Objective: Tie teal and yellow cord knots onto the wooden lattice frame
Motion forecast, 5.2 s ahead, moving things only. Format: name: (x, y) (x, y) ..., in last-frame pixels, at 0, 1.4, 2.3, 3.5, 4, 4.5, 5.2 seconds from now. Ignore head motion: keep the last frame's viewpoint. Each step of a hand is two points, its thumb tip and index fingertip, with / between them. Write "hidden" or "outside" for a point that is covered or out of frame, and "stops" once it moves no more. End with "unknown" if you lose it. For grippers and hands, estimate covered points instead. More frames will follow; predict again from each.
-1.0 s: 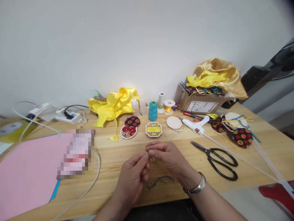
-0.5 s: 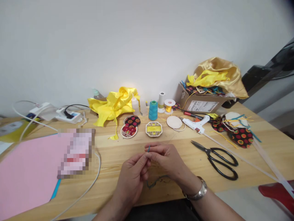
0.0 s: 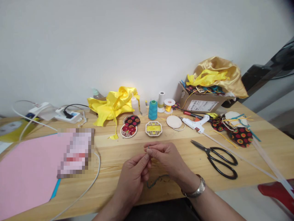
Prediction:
teal cord: (153, 183) (149, 148) (153, 178) (155, 183) (154, 183) stops
black scissors: (213, 155) (213, 155) (213, 155) (211, 154) (207, 157) (180, 166) (169, 162)
left hand: (151, 154)/(152, 161) (151, 158)/(165, 168) (146, 151)/(148, 151) (147, 152)/(149, 155) (147, 153)/(150, 156) (147, 154)/(150, 156) (152, 155)/(153, 162)
right hand: (147, 150)/(146, 158) (153, 154)/(153, 164) (160, 214)/outside (218, 163)/(215, 155) (215, 165)/(209, 158) (179, 183)/(182, 174) (164, 174)/(175, 172)

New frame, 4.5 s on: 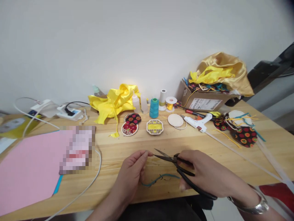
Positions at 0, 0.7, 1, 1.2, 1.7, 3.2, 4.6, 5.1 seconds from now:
black scissors: (182, 166) (170, 161) (170, 160) (171, 161) (217, 158) (222, 157) stops
left hand: (148, 152)/(151, 154) (152, 154)/(154, 160) (153, 154)/(155, 158) (151, 154)/(153, 159) (135, 143)/(149, 146) (154, 161)/(155, 167) (143, 155)/(144, 161) (143, 156)/(145, 161)
right hand: (180, 183)/(184, 173) (165, 173)/(176, 171) (167, 172)/(174, 169) (168, 173)/(177, 168) (220, 161)/(223, 165) (155, 157)/(156, 162) (158, 119)/(159, 125) outside

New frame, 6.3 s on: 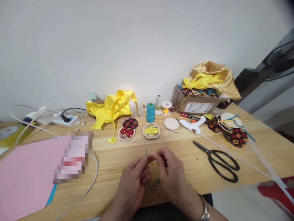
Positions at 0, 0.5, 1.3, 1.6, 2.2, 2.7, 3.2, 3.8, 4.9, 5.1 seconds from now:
teal cord: (153, 186) (152, 184) (151, 183) (151, 183) (152, 185) (152, 185) (154, 152) (152, 149) (151, 183) (152, 183)
left hand: (148, 156)/(153, 158) (147, 156)/(151, 158) (145, 154)/(150, 152) (145, 153)/(150, 151) (146, 155)/(148, 155) (153, 159)/(155, 169) (148, 158)/(154, 160) (146, 158)/(159, 167) (147, 153)/(149, 153) (148, 152)/(150, 154)
right hand: (157, 155)/(155, 159) (151, 160)/(148, 162) (150, 164)/(147, 168) (150, 164)/(147, 168) (159, 154)/(155, 151) (150, 155)/(150, 163) (169, 136)/(169, 143) (154, 161)/(154, 168) outside outside

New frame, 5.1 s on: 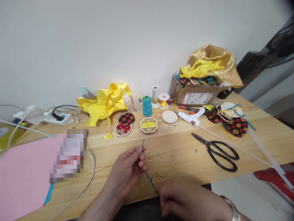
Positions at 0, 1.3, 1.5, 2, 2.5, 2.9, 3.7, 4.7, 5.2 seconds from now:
black scissors: (214, 149) (213, 142) (201, 148) (178, 165) (165, 161) (165, 160) (186, 166) (210, 146) (210, 146)
left hand: (145, 148)/(146, 149) (140, 147)/(145, 149) (137, 144)/(147, 150) (142, 149)/(145, 152) (144, 150)/(145, 154) (145, 151)/(147, 152) (135, 144)/(143, 147) (132, 145)/(147, 143) (148, 156)/(151, 158)
right hand: (165, 215)/(165, 219) (215, 148)/(216, 139) (198, 154)/(200, 149) (173, 183)/(182, 176) (158, 171)/(171, 169) (158, 169)/(172, 169) (186, 176)/(195, 173) (147, 158)/(145, 157) (149, 149)/(150, 156)

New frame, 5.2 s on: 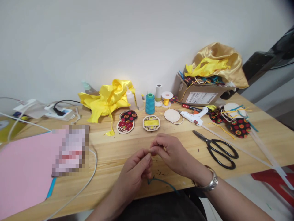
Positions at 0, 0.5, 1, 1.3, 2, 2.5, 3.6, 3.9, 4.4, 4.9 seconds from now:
teal cord: (154, 179) (152, 180) (151, 180) (151, 179) (144, 146) (148, 180) (150, 173) (150, 174) stops
left hand: (152, 154)/(155, 155) (145, 149)/(148, 155) (144, 148)/(145, 154) (144, 149)/(145, 154) (143, 148)/(146, 154) (142, 147)/(144, 151) (144, 144)/(149, 144) stops
right hand: (153, 147)/(153, 153) (163, 136)/(162, 139) (157, 143)/(158, 145) (158, 131)/(157, 135) outside unknown

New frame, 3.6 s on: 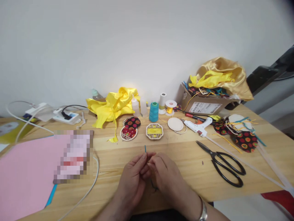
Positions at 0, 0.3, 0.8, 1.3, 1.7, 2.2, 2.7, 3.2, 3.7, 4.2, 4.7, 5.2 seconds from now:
teal cord: (153, 185) (153, 187) (153, 187) (153, 189) (155, 190) (158, 191) (155, 167) (163, 145) (168, 151) (156, 178) (153, 185) (149, 187)
left hand: (148, 154)/(153, 154) (149, 155)/(152, 158) (148, 155)/(151, 155) (148, 156)/(152, 156) (150, 157)/(153, 160) (157, 164)/(160, 173) (155, 165)/(158, 172) (142, 156)/(142, 143) (156, 169)/(171, 184) (160, 166)/(162, 173) (155, 157)/(156, 159) (151, 153)/(153, 156)
right hand: (152, 165)/(149, 167) (155, 166)/(149, 164) (155, 172)/(150, 171) (157, 173)/(150, 171) (160, 156)/(156, 154) (154, 163)/(154, 165) (170, 144)/(170, 150) (189, 127)/(189, 135) (165, 174)/(163, 181) outside outside (162, 202)/(159, 206)

